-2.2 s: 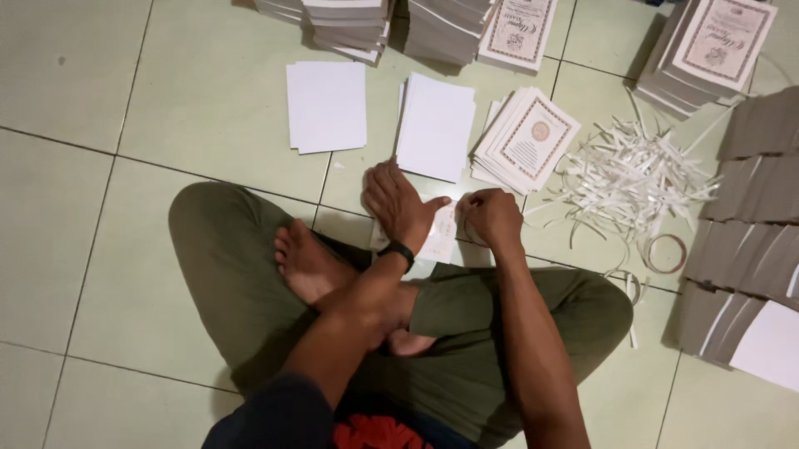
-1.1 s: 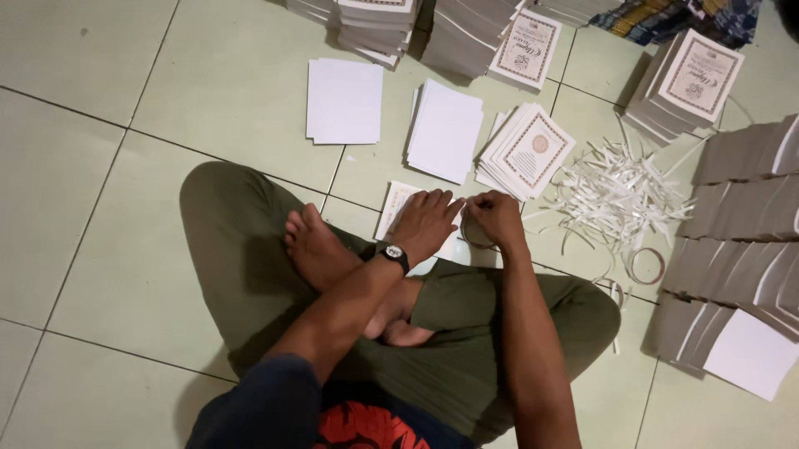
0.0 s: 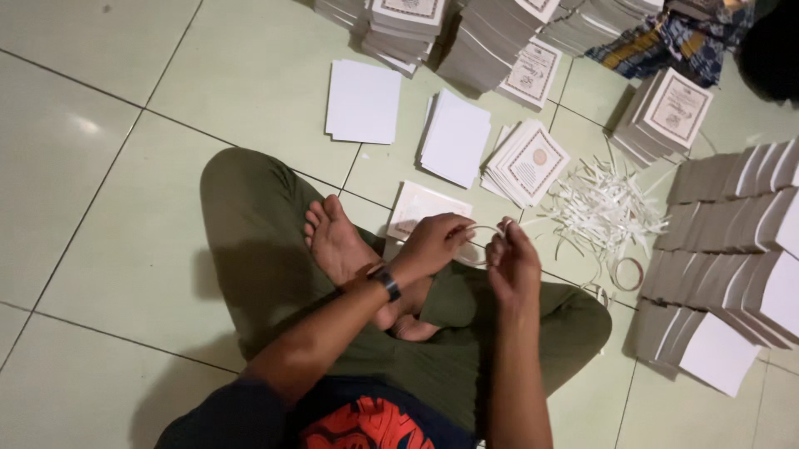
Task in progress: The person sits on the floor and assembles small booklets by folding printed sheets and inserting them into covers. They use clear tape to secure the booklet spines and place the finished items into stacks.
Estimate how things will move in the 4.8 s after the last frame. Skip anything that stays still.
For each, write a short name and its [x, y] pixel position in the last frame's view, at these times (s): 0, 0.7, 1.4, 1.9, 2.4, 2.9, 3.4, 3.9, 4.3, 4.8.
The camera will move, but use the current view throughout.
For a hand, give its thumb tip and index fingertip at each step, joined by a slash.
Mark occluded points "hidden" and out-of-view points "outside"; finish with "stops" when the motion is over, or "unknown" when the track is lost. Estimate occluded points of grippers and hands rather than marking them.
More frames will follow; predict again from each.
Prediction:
thin tape roll: [481, 244] [512, 244] [540, 245] stops
folded white sheet with gold print inside: hidden hidden hidden [466, 129] [464, 130] [450, 219] [473, 215] [427, 152] [331, 128] [343, 122]
folded white sheet: [457, 137] [457, 137] [457, 137] [466, 128] [461, 127] [435, 213] [443, 125] [469, 134] stops
left hand: [475, 236]/[476, 229] [456, 234]/[457, 211] [413, 217]/[399, 201] [414, 214]/[401, 197] [442, 160]/[425, 128] [409, 218]/[406, 187] [425, 136]/[417, 129] [399, 159]/[387, 138] [316, 133]/[301, 115] [319, 132]/[305, 114]
right hand: [512, 233]/[507, 230] [509, 251]/[528, 224] [442, 182]/[455, 144] [455, 162]/[455, 162] [468, 171]/[477, 156] [480, 240]/[503, 228] [513, 230]/[518, 223] [493, 210]/[494, 201] [414, 191]/[414, 193] [412, 193]/[416, 195]

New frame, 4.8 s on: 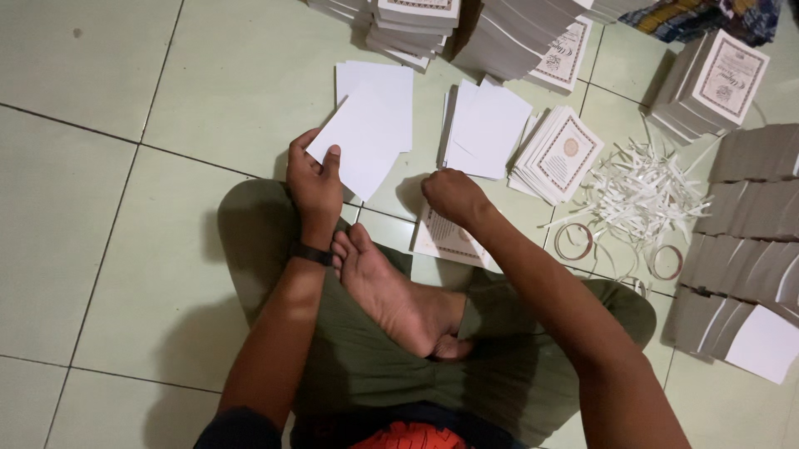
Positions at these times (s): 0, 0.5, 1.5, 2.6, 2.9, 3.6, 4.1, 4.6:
folded white sheet with gold print inside: [358, 142] [356, 142] [389, 169] [490, 305] [496, 279] [483, 268] [483, 312] [479, 239]
left hand: [333, 157]/[315, 139] [330, 158]/[313, 140] [359, 183]/[340, 159] [479, 317]/[450, 264] [454, 285]/[436, 247] [419, 266]/[430, 255] [447, 309]/[452, 295] [442, 232]/[433, 218]
right hand: [435, 203]/[440, 205] [434, 203]/[437, 202] [628, 264]/[624, 262] [530, 320]/[509, 323] [550, 323]/[528, 325] [551, 324]/[535, 315] [514, 341]/[510, 322] [514, 243]/[513, 238]

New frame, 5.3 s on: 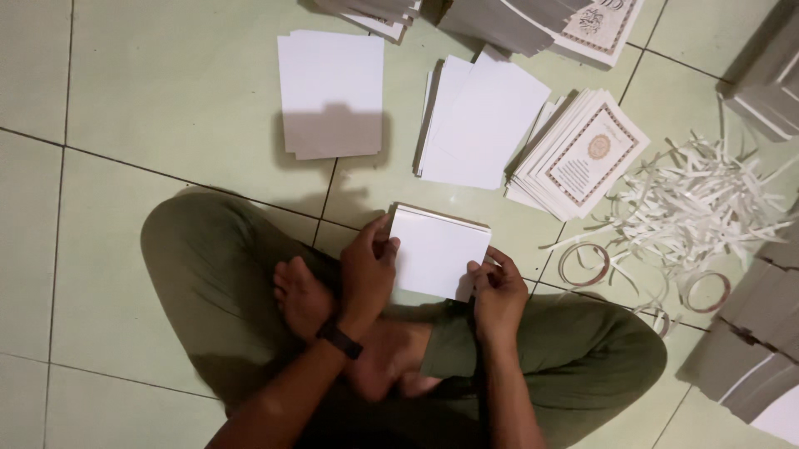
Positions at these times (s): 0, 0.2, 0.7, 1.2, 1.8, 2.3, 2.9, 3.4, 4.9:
booklet with medallion-printed page: [441, 244] [441, 244] [441, 244] [441, 244] [441, 244] [441, 244] [441, 244] [441, 244] [431, 265]
folded white sheet with gold print inside: [437, 254] [438, 254] [438, 253] [439, 251] [438, 251] [438, 251] [439, 251] [436, 248] [430, 271]
left hand: [395, 246]/[388, 223] [397, 242]/[392, 224] [395, 240]/[392, 225] [399, 236]/[394, 220] [397, 236]/[393, 220] [398, 236]/[393, 222] [397, 236]/[394, 223] [394, 239]/[389, 219] [408, 234]/[369, 200]

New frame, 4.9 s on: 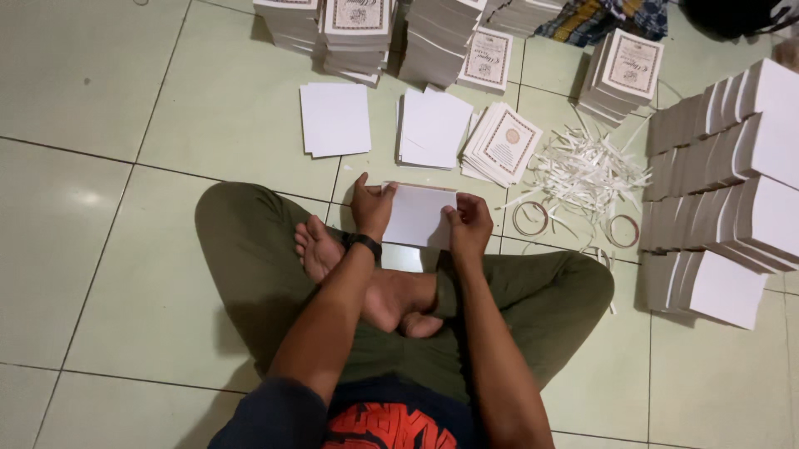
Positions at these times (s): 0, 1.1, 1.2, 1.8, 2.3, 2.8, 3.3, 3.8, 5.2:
booklet with medallion-printed page: [417, 215] [457, 247] [453, 250] [478, 255] [509, 259] [572, 278] [702, 323] [734, 289] [731, 284]
folded white sheet with gold print inside: [417, 217] [457, 256] [454, 263] [481, 264] [509, 258] [573, 278] [703, 323] [734, 289] [731, 284]
left hand: [397, 189]/[365, 178] [452, 265]/[455, 238] [441, 268]/[444, 246] [467, 292]/[462, 254] [499, 260]/[483, 248] [556, 273]/[547, 255] [682, 332]/[678, 308] [699, 308]/[690, 277] [583, 301]/[596, 275]
right hand: [448, 215]/[462, 202] [489, 261]/[508, 254] [488, 260]/[506, 249] [516, 253]/[530, 235] [539, 274]/[528, 260] [594, 323]/[597, 308] [759, 336]/[773, 334] [767, 298]/[784, 315] [605, 266]/[606, 262]

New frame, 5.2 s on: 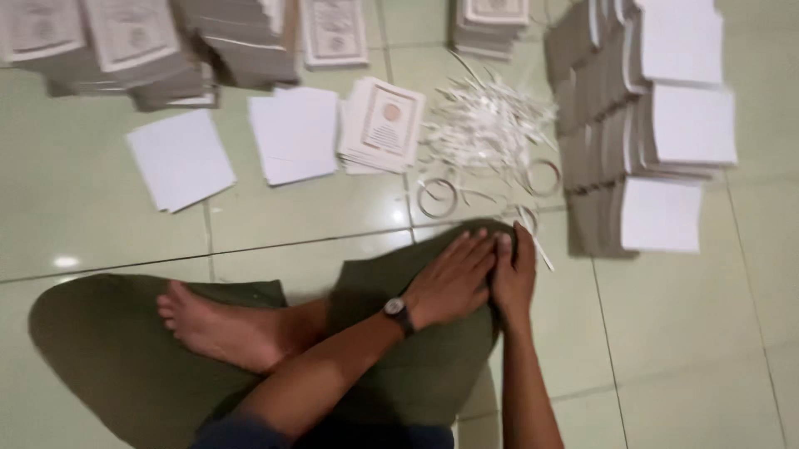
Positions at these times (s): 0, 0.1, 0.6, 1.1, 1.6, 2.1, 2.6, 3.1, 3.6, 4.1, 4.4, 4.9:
booklet with ornate title page: [499, 7] [499, 7] [499, 7] outside [379, 174] [302, 272] [307, 317] [302, 293] [350, 320] [360, 315] [359, 312] [350, 315]
left hand: [493, 290]/[502, 256] [468, 306]/[475, 264] [407, 303]/[418, 263] [406, 295]/[418, 258] [357, 281]/[347, 249] [288, 337]/[307, 302] [271, 317]/[284, 293] [266, 282]/[292, 257] [321, 280]/[348, 292] [324, 270]/[358, 283] [319, 266]/[357, 284] [317, 262]/[358, 282]
right hand: [514, 239]/[520, 230] [503, 228]/[509, 220] [497, 23]/[515, 34] outside/[540, 3] [408, 163]/[420, 143] [306, 319]/[331, 292] [290, 377]/[290, 314] [308, 355]/[292, 334] [383, 317]/[379, 315] [406, 291]/[417, 301] [408, 294]/[415, 301] [386, 302]/[395, 284]

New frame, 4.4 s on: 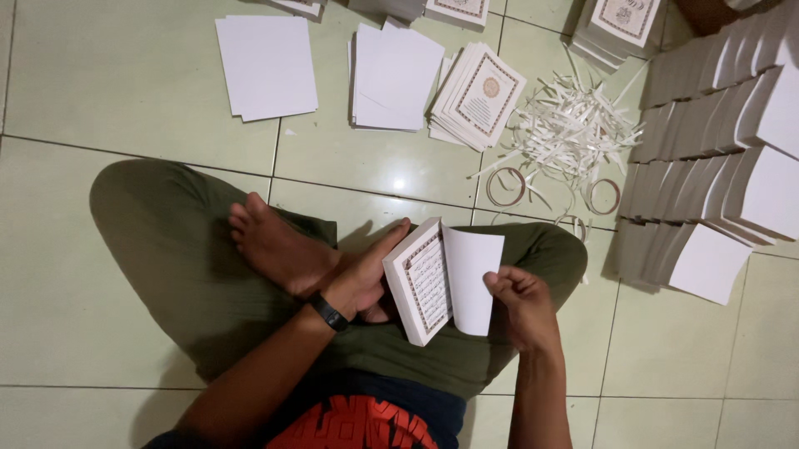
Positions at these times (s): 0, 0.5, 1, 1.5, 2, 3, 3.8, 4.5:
booklet with ornate title page: [431, 281] [424, 281] [419, 280] [415, 281] [447, 274] [452, 272] [418, 276] [457, 278]
left hand: [411, 226]/[432, 252] [417, 223]/[439, 252] [417, 224]/[435, 248] [421, 227]/[434, 245] [423, 221]/[432, 241] [416, 234]/[431, 252] [412, 232]/[427, 256] [439, 267]/[444, 242]
right hand: [484, 277]/[486, 285] [464, 278]/[472, 263] [442, 298]/[448, 276] [426, 313]/[434, 277] [505, 264]/[516, 246] [515, 265]/[524, 246] [406, 345]/[446, 276] [482, 312]/[482, 277]

